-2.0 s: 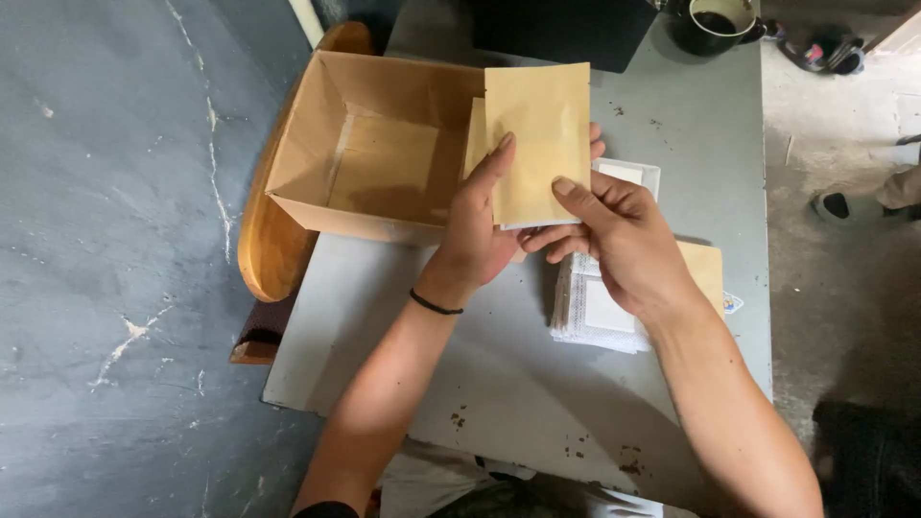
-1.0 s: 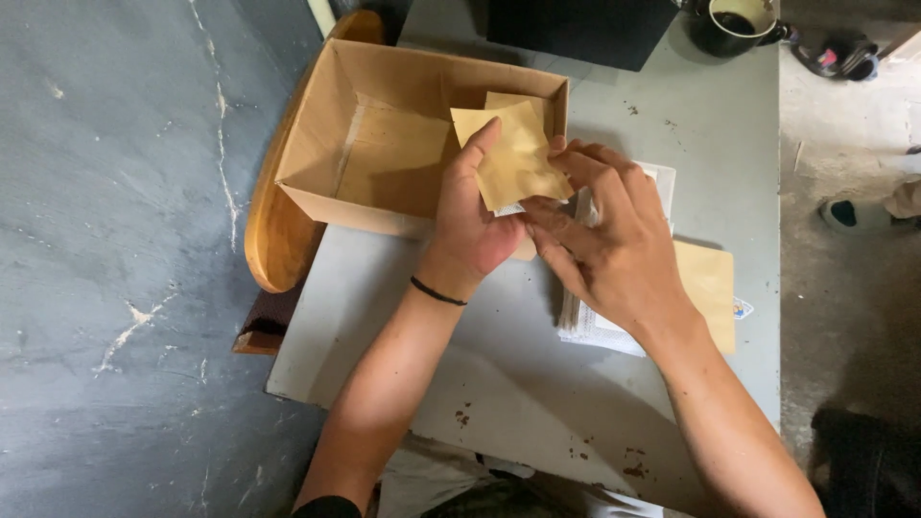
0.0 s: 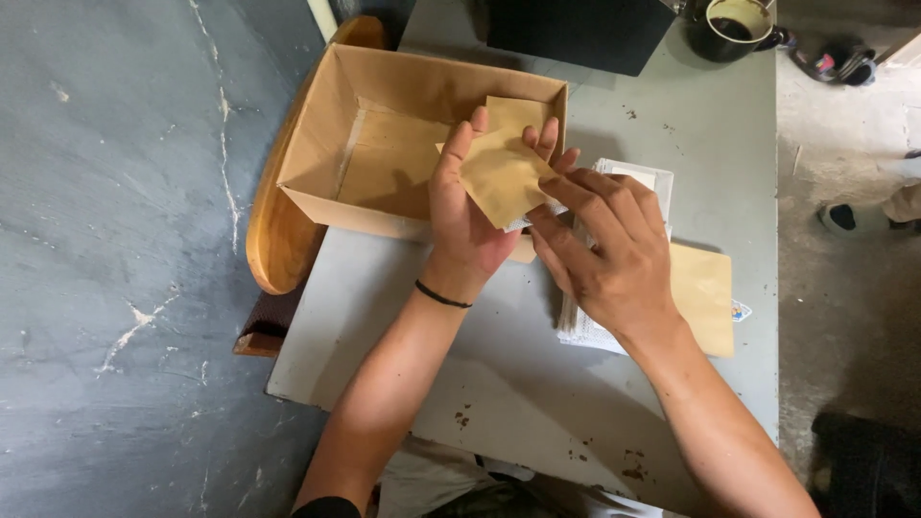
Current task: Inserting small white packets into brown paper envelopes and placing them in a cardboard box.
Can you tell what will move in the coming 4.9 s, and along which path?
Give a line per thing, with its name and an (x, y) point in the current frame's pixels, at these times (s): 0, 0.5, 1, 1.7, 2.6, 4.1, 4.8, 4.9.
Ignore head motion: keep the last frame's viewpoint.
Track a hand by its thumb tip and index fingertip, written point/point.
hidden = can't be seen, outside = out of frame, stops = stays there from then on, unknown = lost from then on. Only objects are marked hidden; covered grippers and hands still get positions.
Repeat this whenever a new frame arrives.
brown paper envelope: (504, 176) (507, 179) (516, 184) (557, 188) (622, 161) (615, 134) (606, 171) (605, 172)
left hand: (476, 117)/(490, 124) (483, 124)/(491, 119) (501, 114)/(540, 136) (530, 132)/(581, 92) (595, 189)/(578, 199) (578, 196)/(582, 177) (580, 177)/(532, 208) (581, 175)/(522, 207)
right hand: (537, 216)/(537, 215) (524, 223)/(542, 214) (534, 221)/(560, 230) (563, 212)/(545, 213) (633, 169)/(636, 147) (609, 207)/(615, 209) (618, 182)/(641, 198) (620, 183)/(624, 182)

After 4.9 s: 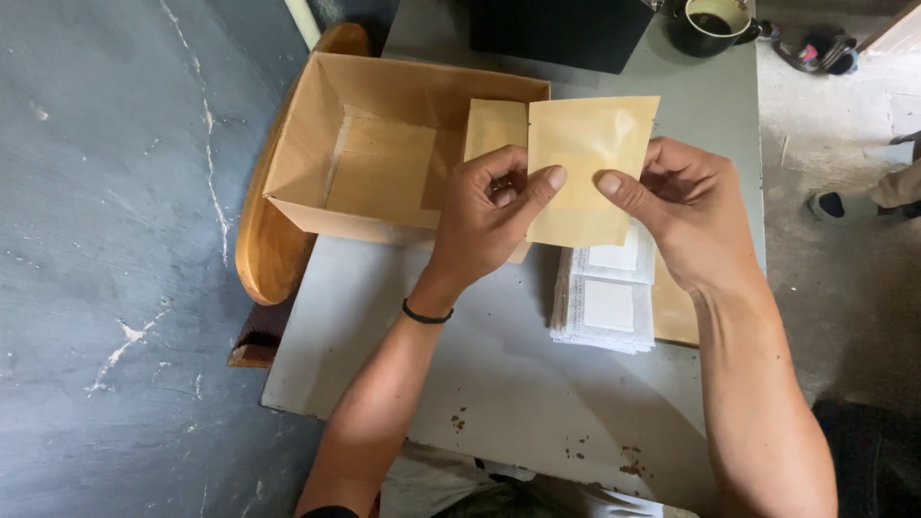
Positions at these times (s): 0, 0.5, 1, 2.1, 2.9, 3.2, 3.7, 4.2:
brown paper envelope: (586, 170) (595, 142) (564, 123) (593, 134) (592, 136) (593, 145) (590, 164) (569, 161)
left hand: (561, 174)/(505, 208) (566, 177)/(513, 206) (552, 166)/(525, 195) (584, 185)/(566, 180) (568, 206)/(556, 191) (563, 213)/(569, 186) (568, 197)/(508, 208) (548, 173)/(477, 200)
right hand: (601, 180)/(606, 179) (599, 182)/(601, 169) (629, 158)/(630, 135) (622, 159)/(616, 190) (593, 210)/(607, 213) (599, 214)/(604, 202) (595, 187)/(584, 160) (593, 177)/(614, 205)

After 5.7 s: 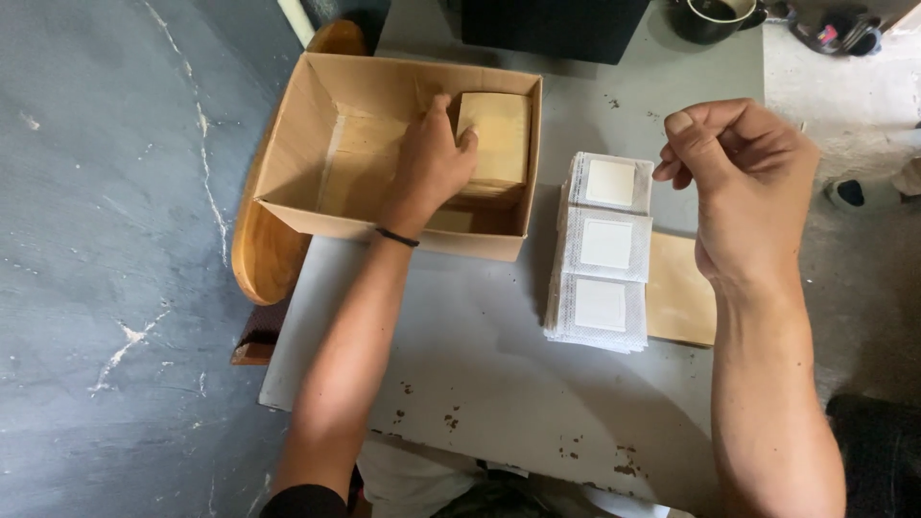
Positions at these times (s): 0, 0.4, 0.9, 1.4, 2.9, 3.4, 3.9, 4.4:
brown paper envelope: (681, 289) (681, 289) (681, 289) (681, 289) (681, 289) (698, 289) (735, 270) (644, 254)
left hand: (471, 129)/(447, 98) (493, 130)/(456, 122) (491, 128)/(443, 94) (566, 209)/(576, 189) (567, 239)/(584, 220) (563, 237)/(575, 223) (549, 225)/(558, 208) (591, 265)/(548, 277)
right hand: (674, 119)/(676, 134) (676, 115)/(678, 133) (682, 122)/(685, 159) (700, 236)/(679, 231) (673, 274)/(729, 239) (692, 265)/(727, 248) (793, 230)/(782, 235) (653, 165)/(659, 173)

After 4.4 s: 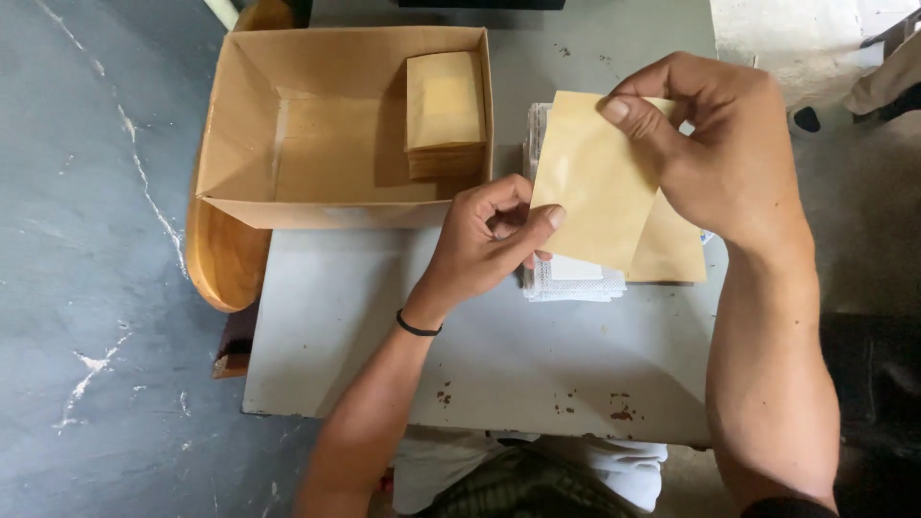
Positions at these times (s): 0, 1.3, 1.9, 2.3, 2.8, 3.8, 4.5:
brown paper envelope: (600, 180) (499, 138) stops
left hand: (557, 214)/(517, 234) (534, 187)/(516, 169) (544, 201)/(527, 195) (540, 193)/(525, 192) (541, 197)/(526, 194) stops
right hand: (607, 100)/(614, 108) (530, 202)/(519, 168) (547, 205)/(524, 186) (553, 189)/(524, 178) (552, 195)/(529, 181) (551, 198)/(531, 180) (554, 205)/(530, 183)

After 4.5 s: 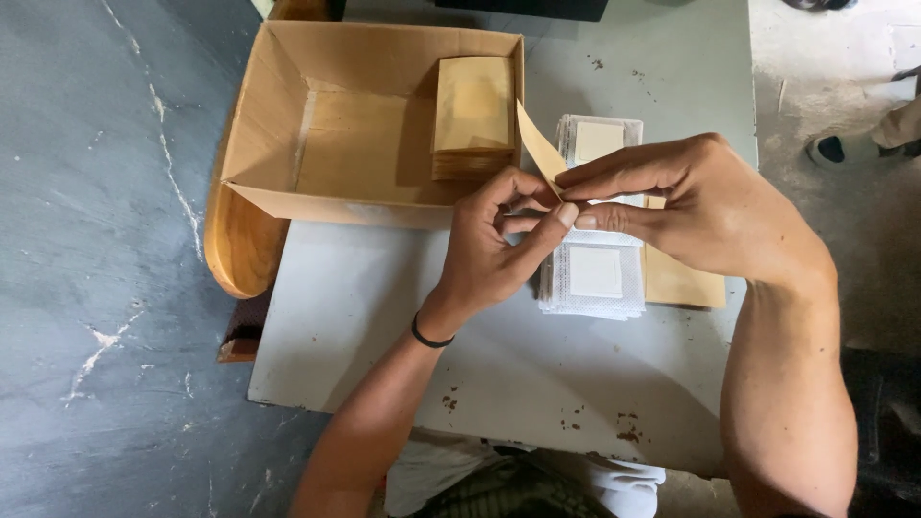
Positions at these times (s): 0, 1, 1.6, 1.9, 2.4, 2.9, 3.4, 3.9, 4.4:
brown paper envelope: (541, 151) (541, 149) (543, 151) (557, 148) (561, 192) (557, 218) (554, 224) (558, 220) (557, 216)
left hand: (569, 213)/(551, 214) (570, 212)/(553, 216) (562, 209)/(556, 214) (541, 190)/(521, 200) (532, 187)/(502, 225) (528, 186)/(501, 231) (526, 185)/(539, 174) stops
right hand: (581, 223)/(557, 198) (585, 214)/(562, 193) (577, 232)/(560, 193) (594, 157)/(593, 159) (566, 167)/(561, 146) (571, 156)/(560, 158) (545, 176)/(556, 169) (555, 181)/(570, 167) (547, 179)/(569, 165)

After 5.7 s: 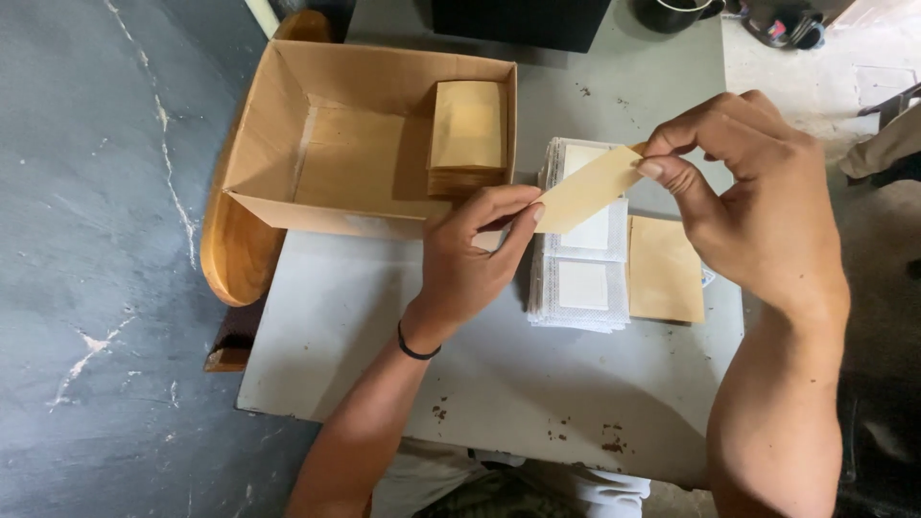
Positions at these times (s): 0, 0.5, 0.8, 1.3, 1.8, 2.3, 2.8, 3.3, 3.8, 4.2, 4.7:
brown paper envelope: (587, 190) (574, 162) (573, 171) (565, 165) (572, 154) (569, 148) (494, 137) (449, 171) (442, 178) stops
left hand: (536, 209)/(534, 200) (515, 192)/(508, 185) (501, 191)/(507, 174) (484, 184)/(494, 169) (473, 178)/(483, 174) (483, 181)/(484, 188) (431, 164)/(449, 116) (422, 155)/(493, 136) (415, 153)/(461, 127) (435, 161)/(460, 137) (431, 156)/(457, 134)
right hand: (643, 157)/(649, 154) (637, 138)/(657, 129) (627, 162)/(640, 150) (626, 157)/(627, 161) (626, 153)/(642, 176) (638, 144)/(664, 184) (519, 228)/(521, 198) (480, 240)/(485, 236) (483, 241)/(455, 221) (487, 240)/(460, 232) (606, 231)/(590, 195)

